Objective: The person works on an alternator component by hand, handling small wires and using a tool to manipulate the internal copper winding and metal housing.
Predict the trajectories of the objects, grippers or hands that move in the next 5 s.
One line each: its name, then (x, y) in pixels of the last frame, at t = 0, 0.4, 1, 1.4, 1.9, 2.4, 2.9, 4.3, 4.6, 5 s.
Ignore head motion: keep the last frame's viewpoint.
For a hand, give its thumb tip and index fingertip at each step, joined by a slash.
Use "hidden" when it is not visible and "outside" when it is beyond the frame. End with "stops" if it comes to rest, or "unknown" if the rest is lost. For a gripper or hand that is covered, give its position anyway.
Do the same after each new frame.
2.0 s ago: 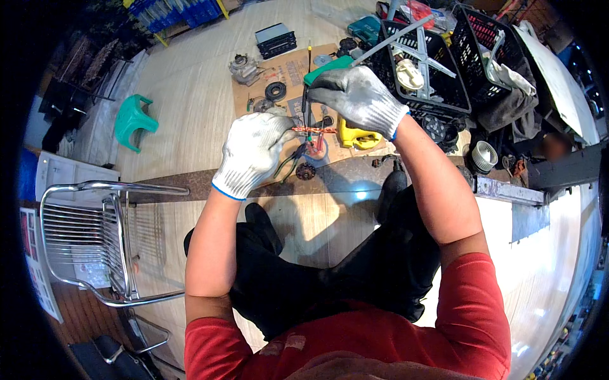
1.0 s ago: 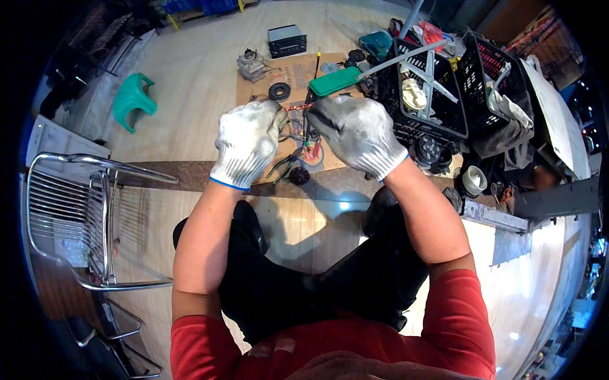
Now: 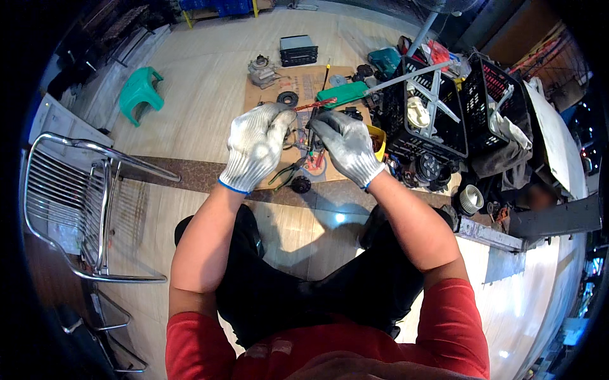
twisted copper wire bundle: (312, 105) (307, 114) (322, 130) (303, 100) (313, 130) (311, 112) (300, 115) (309, 128) (313, 133) (313, 133)
left hand: (287, 114)/(286, 112) (289, 118)/(283, 118) (298, 133)/(298, 127) (280, 110)/(277, 111) (298, 136)/(291, 131) (286, 118)/(284, 114) (284, 121)/(278, 120) (285, 138)/(284, 131) (294, 138)/(289, 135) (309, 138)/(304, 137)
right hand: (314, 130)/(314, 123) (316, 140)/(322, 137) (326, 115)/(324, 113) (312, 125)/(312, 121) (327, 118)/(328, 112) (318, 119)/(317, 121) (319, 124)/(325, 118) (328, 124)/(329, 118) (331, 119)/(332, 115) (327, 127)/(328, 121)

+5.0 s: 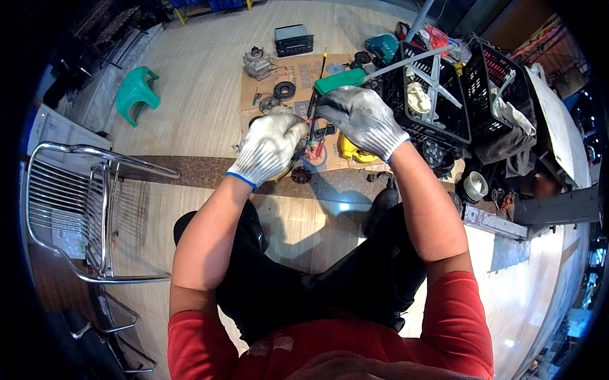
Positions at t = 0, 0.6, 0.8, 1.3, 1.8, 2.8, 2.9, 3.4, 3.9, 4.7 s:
twisted copper wire bundle: (309, 122) (301, 94) (303, 97) (307, 111) (313, 112) (313, 132) (315, 126) (295, 96) (302, 112) (304, 129)
left hand: (305, 126)/(300, 126) (285, 106)/(283, 106) (290, 108)/(291, 100) (290, 122)/(299, 110) (297, 117)/(296, 109) (297, 131)/(299, 123) (300, 129)/(299, 122) (279, 106)/(275, 103) (286, 119)/(279, 115) (289, 134)/(287, 131)
right hand: (323, 114)/(325, 108) (312, 123)/(321, 119) (309, 124)/(318, 118) (315, 111)/(319, 101) (316, 106)/(314, 103) (320, 108)/(322, 100) (320, 108)/(320, 102) (309, 119)/(308, 110) (319, 120)/(320, 97) (322, 134)/(323, 119)

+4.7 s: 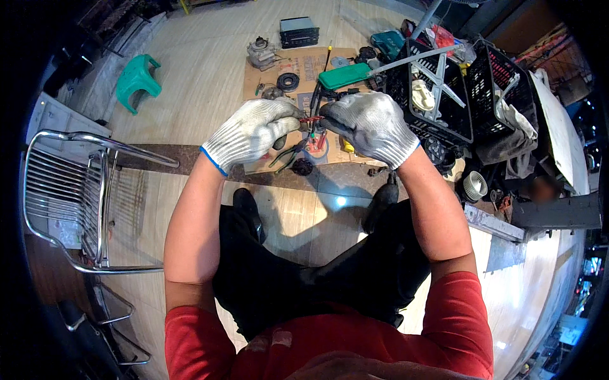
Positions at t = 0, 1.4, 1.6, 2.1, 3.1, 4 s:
twisted copper wire bundle: (311, 119) (319, 115) (306, 87) (310, 111) (303, 92) (300, 87)
left hand: (296, 123)/(293, 121) (303, 115)/(305, 109) (290, 97)/(288, 94) (296, 116)/(299, 106) (290, 101)/(287, 95) (286, 94)/(282, 94)
right hand: (330, 125)/(330, 110) (335, 98)/(335, 95) (322, 108)/(323, 102) (326, 111)/(334, 106) (317, 108)/(326, 106) (314, 103)/(314, 100)

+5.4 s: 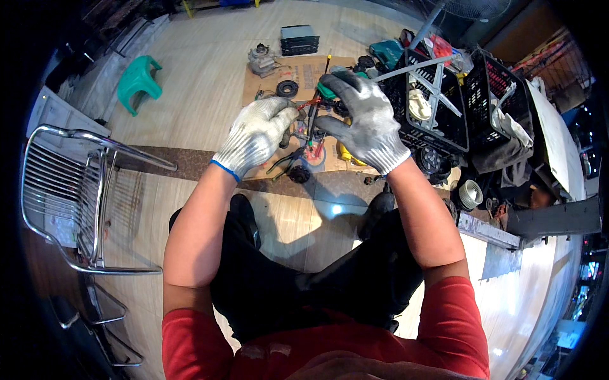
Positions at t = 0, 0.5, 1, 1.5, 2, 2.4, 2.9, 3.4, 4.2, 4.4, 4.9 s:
twisted copper wire bundle: (307, 104) (311, 126) (312, 118) (319, 112) (321, 114) (319, 110) (317, 102) (320, 110) (326, 102) (309, 88) (323, 112)
left hand: (292, 110)/(288, 116) (294, 139)/(296, 130) (297, 124)/(293, 125) (304, 117)/(301, 116) (306, 118)/(308, 110) (308, 113)/(305, 108) (305, 108)/(302, 103) (310, 117)/(307, 111) (313, 108)/(310, 103) (301, 97)/(298, 95) (302, 121)/(307, 110)
right hand: (322, 117)/(327, 79) (327, 128)/(329, 117) (338, 111)/(335, 102) (339, 99)/(341, 106) (332, 109)/(337, 115) (334, 103)/(336, 104) (326, 120)/(335, 119) (334, 115)/(344, 112) (335, 99)/(332, 100) (327, 104)/(329, 102) (332, 107)/(337, 97)

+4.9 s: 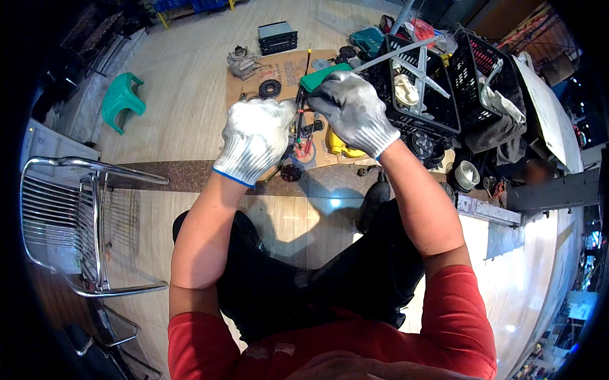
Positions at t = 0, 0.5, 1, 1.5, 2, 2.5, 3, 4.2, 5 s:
twisted copper wire bundle: (304, 110) (297, 93) (294, 104) (287, 113) (298, 118) (300, 109) (298, 109) (302, 112) (307, 102)
left hand: (284, 121)/(288, 110) (287, 102)/(285, 99) (281, 115)/(274, 117) (281, 110)/(279, 121) (295, 121)/(289, 123) (294, 117)/(289, 105) (290, 114)/(289, 104) (294, 118)/(289, 108) (295, 112)/(289, 112)
right hand: (312, 104)/(318, 93) (308, 97)/(307, 96) (315, 105)/(320, 97) (318, 112)/(315, 81) (307, 125)/(311, 108) (308, 105)/(313, 104) (310, 102)/(311, 102) (316, 106)/(319, 102) (316, 113)/(319, 91)

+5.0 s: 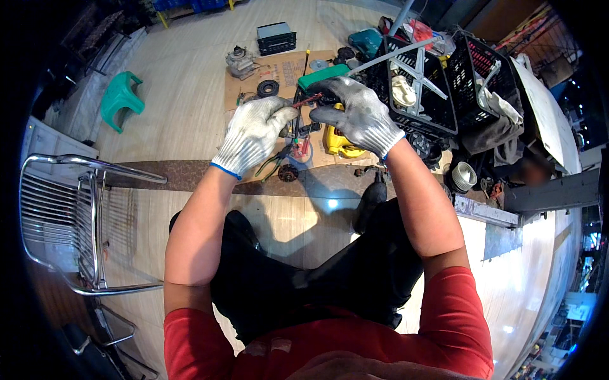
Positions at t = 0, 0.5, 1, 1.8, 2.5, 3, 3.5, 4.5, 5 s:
twisted copper wire bundle: (305, 101) (306, 103) (300, 89) (307, 103) (306, 96) stops
left hand: (293, 110)/(287, 111) (295, 114)/(290, 106) (290, 104)/(282, 104) (298, 113)/(294, 111) (296, 109)/(291, 105) (299, 112)/(298, 107) (295, 109)/(292, 99) (293, 109)/(291, 104) (292, 112)/(286, 106)
right hand: (314, 111)/(317, 90) (314, 108)/(322, 92) (334, 86)/(334, 73) (323, 98)/(319, 95) (327, 90)/(320, 85) (319, 98)/(314, 91) (321, 89)/(322, 100) (321, 85)/(327, 101) (332, 77)/(333, 98)

